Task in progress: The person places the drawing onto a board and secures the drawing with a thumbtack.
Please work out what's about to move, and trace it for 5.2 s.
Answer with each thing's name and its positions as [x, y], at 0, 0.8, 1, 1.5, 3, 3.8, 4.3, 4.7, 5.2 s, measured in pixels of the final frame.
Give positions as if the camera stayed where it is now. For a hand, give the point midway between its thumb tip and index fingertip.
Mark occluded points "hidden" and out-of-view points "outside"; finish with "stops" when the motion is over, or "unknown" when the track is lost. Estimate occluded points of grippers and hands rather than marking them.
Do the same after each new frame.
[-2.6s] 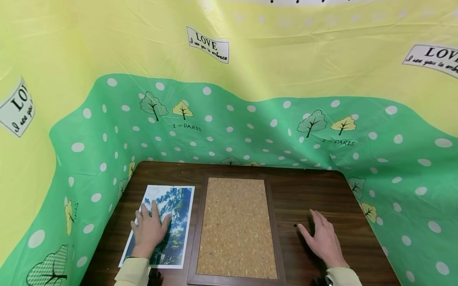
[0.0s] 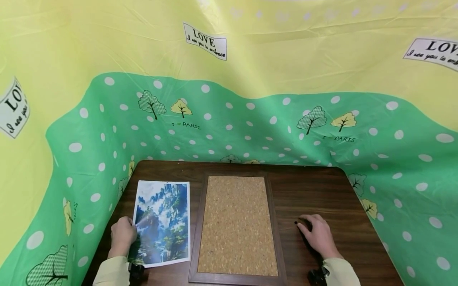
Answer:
landscape drawing: [160, 222] [159, 219] [163, 219] [178, 219] [220, 221] [233, 224] [236, 224] [238, 221] [239, 220]
small black thumbtack: [296, 222] [296, 222] [296, 222] [296, 222] [295, 222] [293, 219] [289, 214] [284, 211] [277, 207]
left hand: [134, 230] [132, 229] [136, 228] [155, 225] [197, 224] [212, 225] [216, 223] [217, 221] [218, 220]
right hand: [308, 223] [305, 224] [305, 224] [305, 224] [305, 223] [303, 220] [298, 215] [294, 213] [286, 207]

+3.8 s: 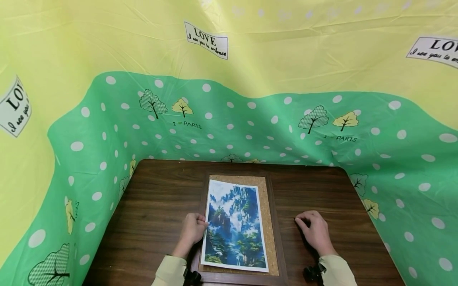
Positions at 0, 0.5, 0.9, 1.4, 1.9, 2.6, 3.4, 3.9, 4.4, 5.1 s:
small black thumbtack: [294, 218] [290, 213] [285, 211] [278, 207] [263, 196] [251, 190] [243, 185] stops
right hand: [304, 220] [299, 214] [295, 213] [287, 207] [271, 197] [259, 192] [250, 188] stops

